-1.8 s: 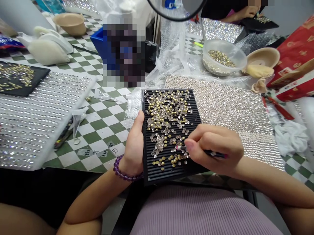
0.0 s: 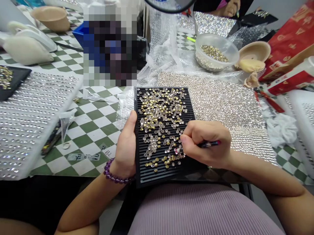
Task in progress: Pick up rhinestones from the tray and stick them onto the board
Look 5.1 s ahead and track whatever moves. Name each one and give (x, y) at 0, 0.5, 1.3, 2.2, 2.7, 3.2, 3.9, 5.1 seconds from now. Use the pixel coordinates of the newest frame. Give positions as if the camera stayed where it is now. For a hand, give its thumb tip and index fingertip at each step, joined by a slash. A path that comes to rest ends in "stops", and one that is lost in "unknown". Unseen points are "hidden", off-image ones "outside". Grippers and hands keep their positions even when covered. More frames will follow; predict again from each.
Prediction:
black grooved rhinestone tray: (165, 133) (165, 133) (165, 134) (167, 135) (140, 129) (141, 133) (152, 136) (162, 140)
black picker pen with pink ends: (198, 146) (197, 146) (197, 147) (216, 138) (232, 126) (219, 124) (239, 126) (191, 123)
left hand: (139, 111)/(168, 108) (139, 111)/(167, 107) (139, 111)/(167, 107) (143, 112)/(167, 111) (115, 112)/(139, 104) (116, 116)/(127, 113) (125, 119)/(138, 115) (137, 119)/(160, 118)
right hand: (181, 136)/(208, 151) (180, 137)/(204, 152) (180, 138)/(204, 152) (200, 124)/(227, 142) (219, 118)/(233, 129) (205, 123)/(216, 129) (217, 115)/(231, 129) (175, 116)/(194, 126)

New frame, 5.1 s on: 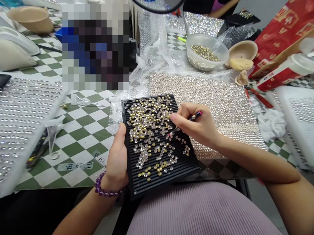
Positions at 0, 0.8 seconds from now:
black picker pen with pink ends: (185, 124) (186, 131)
right hand: (168, 118)/(188, 128) (169, 122)/(187, 136)

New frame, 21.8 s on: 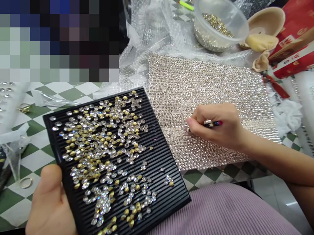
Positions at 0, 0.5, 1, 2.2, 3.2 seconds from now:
black grooved rhinestone tray: hidden hidden (124, 172) (116, 166) (119, 162)
black picker pen with pink ends: (205, 126) (209, 120) (173, 157) (156, 145) (164, 135)
right hand: (189, 120)/(207, 132) (191, 114)/(212, 127) (141, 161)/(188, 166) (136, 137)/(167, 151) (141, 126)/(173, 140)

